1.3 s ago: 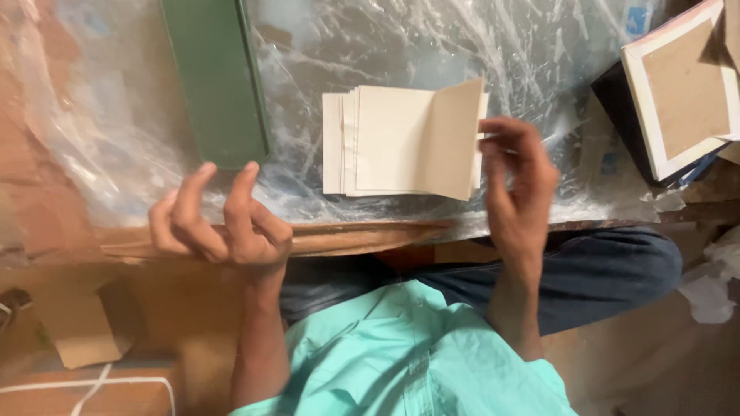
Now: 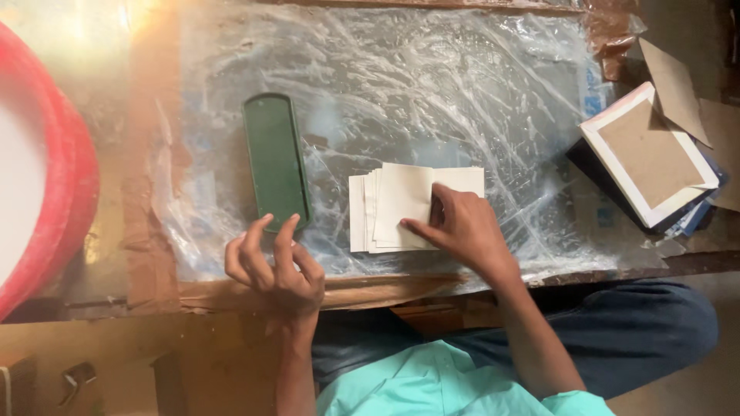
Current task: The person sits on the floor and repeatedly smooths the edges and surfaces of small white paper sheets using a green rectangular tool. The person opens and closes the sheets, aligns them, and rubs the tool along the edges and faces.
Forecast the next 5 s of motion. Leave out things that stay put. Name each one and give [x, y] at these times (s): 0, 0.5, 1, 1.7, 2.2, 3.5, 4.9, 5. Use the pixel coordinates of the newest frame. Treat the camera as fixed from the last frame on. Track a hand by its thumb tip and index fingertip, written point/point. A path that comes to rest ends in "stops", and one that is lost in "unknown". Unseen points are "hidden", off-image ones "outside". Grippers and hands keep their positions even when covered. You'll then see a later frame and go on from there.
green rectangular tool: [275, 162] [275, 162] [244, 127] [358, 197] [531, 197] [259, 122] [269, 85] [322, 103]
stack of white paper sheets: [416, 208] [415, 214] [415, 207] [437, 214] [412, 209] [405, 151] [412, 184] [411, 185]
left hand: [286, 246]/[293, 219] [282, 240]/[282, 218] [294, 155]/[264, 107] [387, 229]/[383, 182] [522, 228]/[542, 184] [260, 209]/[244, 190] [307, 118]/[281, 70] [325, 135]/[310, 85]
right hand: [403, 225]/[438, 207] [414, 230]/[417, 193] [446, 230]/[456, 193] [410, 283]/[424, 218] [380, 293]/[402, 231] [417, 186]/[427, 155] [443, 204]/[459, 169] [445, 205]/[459, 168]

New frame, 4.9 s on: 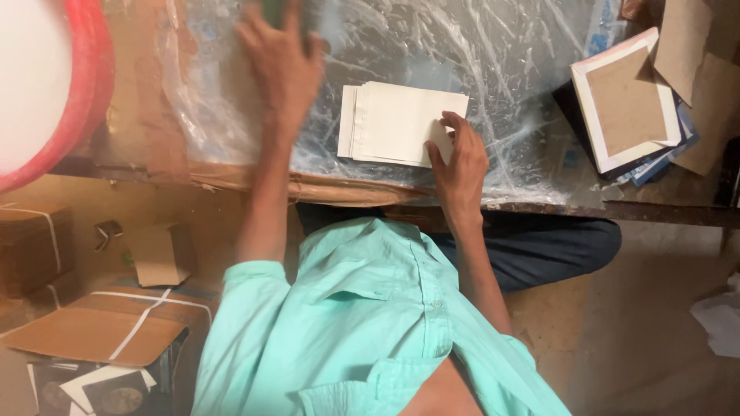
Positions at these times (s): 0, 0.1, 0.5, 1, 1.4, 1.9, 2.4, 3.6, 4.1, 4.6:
green rectangular tool: [281, 9] [331, 33] [423, 106] [434, 115] [449, 88] [251, 52] [251, 52] [321, 86] [389, 121] [425, 103]
stack of white paper sheets: [404, 125] [402, 126] [398, 124] [416, 127] [422, 129] [406, 115] [398, 115] [402, 128] [402, 126] [407, 119]
left hand: [315, 48]/outside [331, 67]/[318, 13] [410, 123]/[424, 79] [450, 153]/[451, 114] [444, 138]/[464, 107] [262, 111]/[241, 85] [219, 135]/[201, 117] [338, 106]/[329, 55] [392, 147]/[407, 106] [448, 148]/[445, 101]
right hand: [430, 148]/[448, 116] [431, 149]/[447, 114] [434, 148]/[463, 106] [367, 172]/[383, 116] [405, 171]/[461, 119] [432, 149]/[432, 120] [382, 126]/[405, 121] [441, 151]/[458, 119] [436, 150]/[466, 123] [364, 147]/[371, 110]

